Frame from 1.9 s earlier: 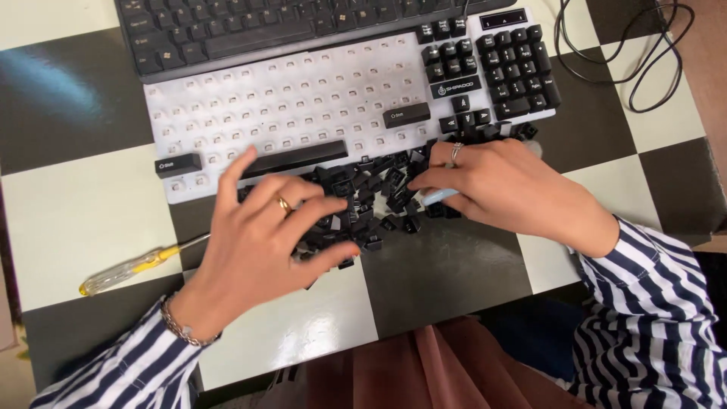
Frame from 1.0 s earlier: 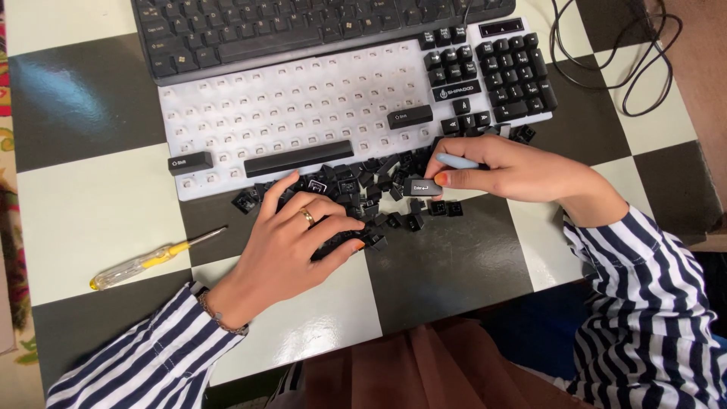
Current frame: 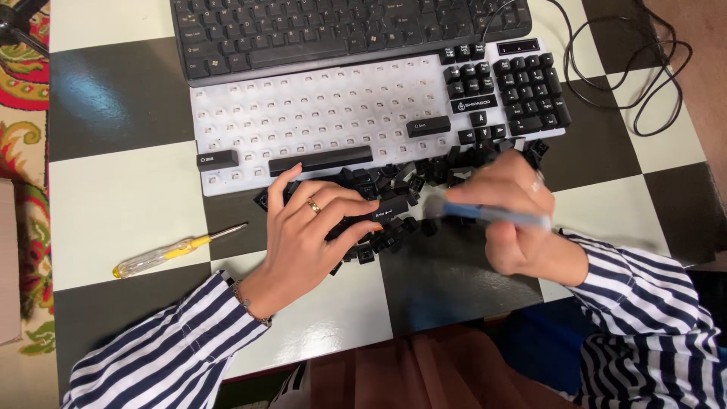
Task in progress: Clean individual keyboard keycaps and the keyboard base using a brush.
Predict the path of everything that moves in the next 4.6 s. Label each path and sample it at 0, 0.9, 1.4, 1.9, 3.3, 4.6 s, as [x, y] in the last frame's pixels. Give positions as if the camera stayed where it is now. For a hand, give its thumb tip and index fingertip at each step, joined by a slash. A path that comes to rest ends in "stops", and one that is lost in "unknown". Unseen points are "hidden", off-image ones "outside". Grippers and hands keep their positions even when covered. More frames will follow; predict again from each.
blue-handled makeup brush: [486, 214] [441, 233] [423, 252] [395, 271] [395, 258] [528, 147]
black Enter keycap: [387, 210] [375, 205] [363, 200] [368, 202] [361, 206] [394, 209]
left hand: [376, 227]/[369, 208] [362, 222]/[351, 210] [346, 218]/[345, 206] [347, 219]/[348, 210] [345, 218]/[365, 218] [373, 222]/[377, 209]
right hand: [492, 227]/[459, 194] [423, 268]/[434, 245] [416, 271]/[410, 288] [406, 288]/[391, 297] [404, 272]/[395, 286] [497, 176]/[482, 161]

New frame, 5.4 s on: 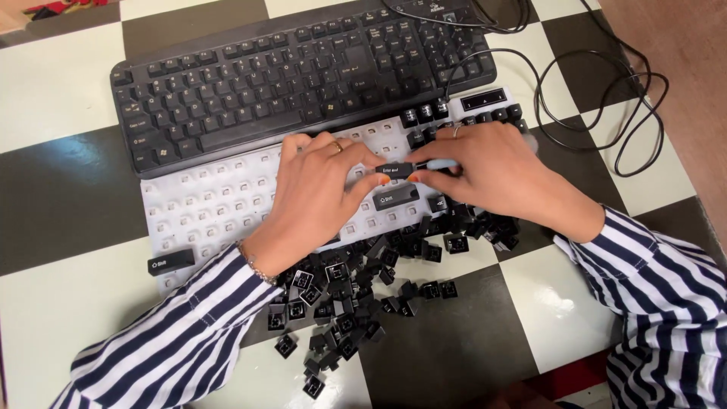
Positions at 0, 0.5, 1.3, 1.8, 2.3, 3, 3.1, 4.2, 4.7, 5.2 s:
blue-handled makeup brush: [466, 159] [466, 164] [463, 170] [456, 168] [463, 183] [479, 258] [464, 276] [452, 262] stops
black Enter keycap: [395, 170] [396, 177] [393, 181] [391, 182] [391, 187] [387, 202] stops
black Caps Lock keycap: hidden hidden hidden hidden hidden hidden hidden hidden [390, 257] [393, 277]
left hand: [383, 179]/[373, 170] [385, 190]/[375, 181] [378, 187]/[375, 185] [376, 190]/[372, 190] [363, 213]/[381, 194] [365, 390]/[351, 285] [356, 401]/[345, 298] [349, 337]/[341, 305] [345, 334]/[337, 307] [348, 333]/[337, 311]
right hand: [419, 176]/[416, 156] [420, 181]/[414, 167] [432, 183]/[410, 168] [414, 179]/[412, 170] [418, 187]/[411, 176] [434, 278]/[406, 249] [413, 296]/[391, 261] [394, 278]/[387, 252] [397, 278]/[399, 263] [404, 268]/[396, 267]

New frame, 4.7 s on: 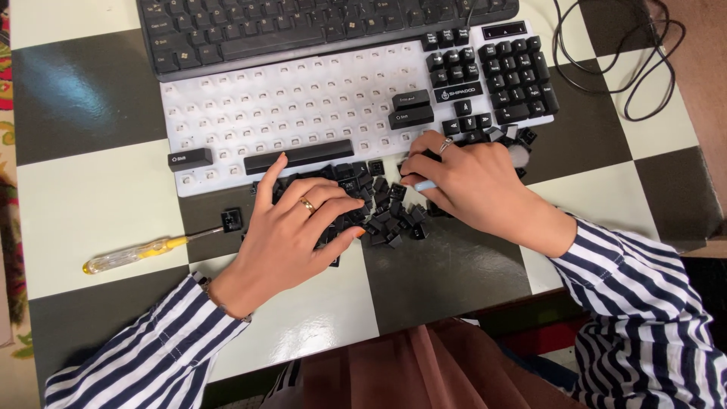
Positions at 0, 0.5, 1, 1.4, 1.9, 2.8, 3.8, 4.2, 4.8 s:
blue-handled makeup brush: [466, 173] [465, 166] [429, 211] [465, 239] [405, 252] [409, 275] [417, 243] [420, 245] [419, 284]
black Caps Lock keycap: [406, 167] [408, 183] [366, 220] [362, 212] [359, 216] [370, 231] [362, 208] [366, 212] [361, 239]
left hand: [359, 230]/[354, 205] [363, 228]/[354, 206] [375, 229]/[353, 210] [357, 227]/[363, 198] [358, 236]/[366, 205] [361, 243]/[376, 218] [351, 223]/[365, 197] [355, 229]/[365, 203] [363, 250]/[363, 222]
right hand: [411, 188]/[414, 173] [420, 171]/[411, 176] [386, 219]/[382, 212] [435, 225]/[419, 202] [394, 315]/[415, 274] [389, 329]/[398, 283] [381, 264]/[392, 246] [384, 261]/[388, 244] [381, 305]/[384, 277]

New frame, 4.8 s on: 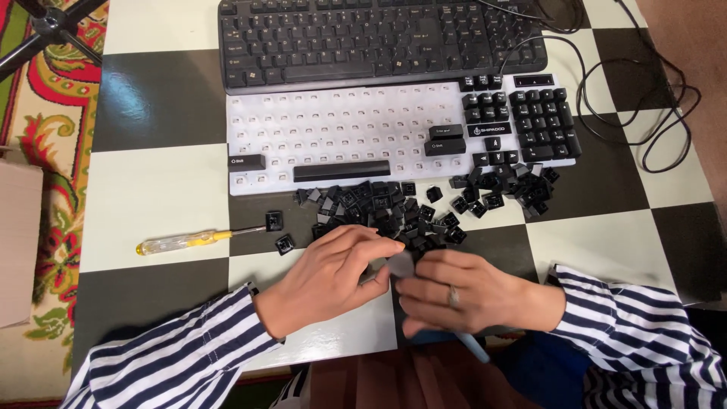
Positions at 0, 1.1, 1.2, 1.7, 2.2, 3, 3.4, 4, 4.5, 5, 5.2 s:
blue-handled makeup brush: [438, 307] [430, 305] [442, 299] [447, 303] [440, 288] [345, 169] [263, 119] [271, 126] [273, 127] [272, 127] [295, 114]
black Caps Lock keycap: [387, 259] [382, 266] [386, 260] [384, 254] [383, 250] [286, 179] [222, 137] [230, 139] [234, 143] [233, 145] [235, 152]
left hand: [386, 270]/[393, 242] [383, 271]/[385, 249] [385, 272]/[383, 250] [378, 264]/[372, 237] [379, 259]/[374, 238] [281, 193]/[278, 170] [212, 143]/[214, 126] [218, 142]/[220, 126] [222, 146]/[225, 131] [222, 147]/[222, 133] [214, 141]/[218, 126]
right hand: [401, 324]/[406, 297] [396, 321]/[399, 298] [406, 312]/[414, 288] [407, 318]/[411, 290] [408, 312]/[406, 277] [306, 193]/[298, 164] [237, 141]/[240, 130] [246, 145]/[247, 136] [247, 150]/[257, 137] [248, 147]/[256, 135] [259, 137]/[254, 119]

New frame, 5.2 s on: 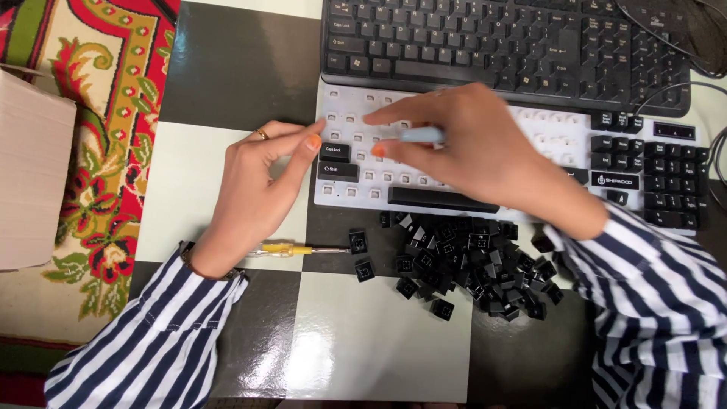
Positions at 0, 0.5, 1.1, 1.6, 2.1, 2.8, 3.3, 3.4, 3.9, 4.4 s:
blue-handled makeup brush: [429, 135] [545, 283] [569, 309] [559, 290] [557, 290] [561, 289] [562, 292] [561, 292] [558, 298] [597, 330]
left hand: [317, 143]/[323, 124] [413, 249]/[410, 214] [473, 306]/[468, 280] [453, 306]/[455, 278] [452, 299]/[452, 278] [434, 290]/[437, 287] [442, 295]/[454, 291] [444, 295]/[454, 290] [443, 288]/[458, 278] [448, 298]/[460, 271]
right hand: [380, 155]/[373, 128] [495, 301]/[483, 243] [517, 302]/[515, 271] [540, 287]/[521, 266] [547, 289]/[494, 256] [527, 290]/[508, 269] [525, 291]/[512, 273] [524, 291]/[508, 271] [524, 298]/[510, 278] [558, 349]/[544, 296]

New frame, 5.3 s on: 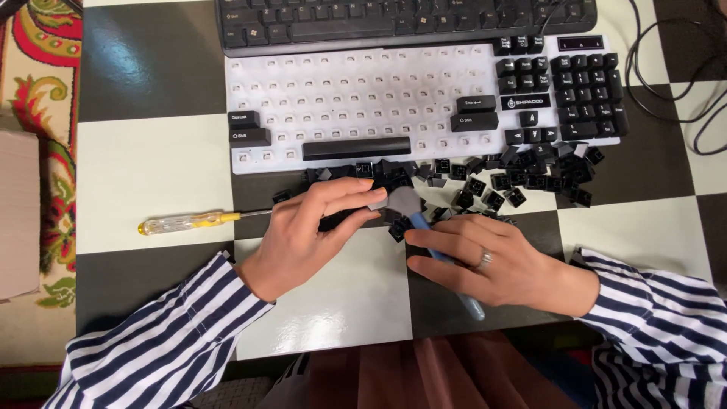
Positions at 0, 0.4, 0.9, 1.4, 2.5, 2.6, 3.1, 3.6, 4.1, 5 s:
blue-handled makeup brush: [435, 250] [443, 260] [409, 275] [427, 250] [422, 252] [415, 257] [418, 257] [429, 251] [447, 254] [432, 257]
small black keycap: [376, 202] [380, 214] [378, 222] [383, 207] [382, 207] [385, 209] [385, 207] [384, 206] [382, 206] [386, 214]
left hand: [372, 216]/[357, 184] [377, 221]/[367, 197] [368, 224]/[369, 204] [367, 216]/[374, 178] [369, 217]/[385, 199] [371, 219]/[386, 203] [372, 219]/[384, 201] [370, 217]/[383, 199] [372, 219]/[374, 173] [379, 227]/[370, 196]
right hand: [434, 268]/[413, 259] [434, 272]/[413, 271] [423, 282]/[397, 285] [429, 264]/[406, 269] [421, 263]/[404, 269] [418, 268]/[403, 275] [414, 270]/[400, 277] [420, 265]/[405, 273] [435, 271]/[422, 279] [433, 274]/[415, 274]

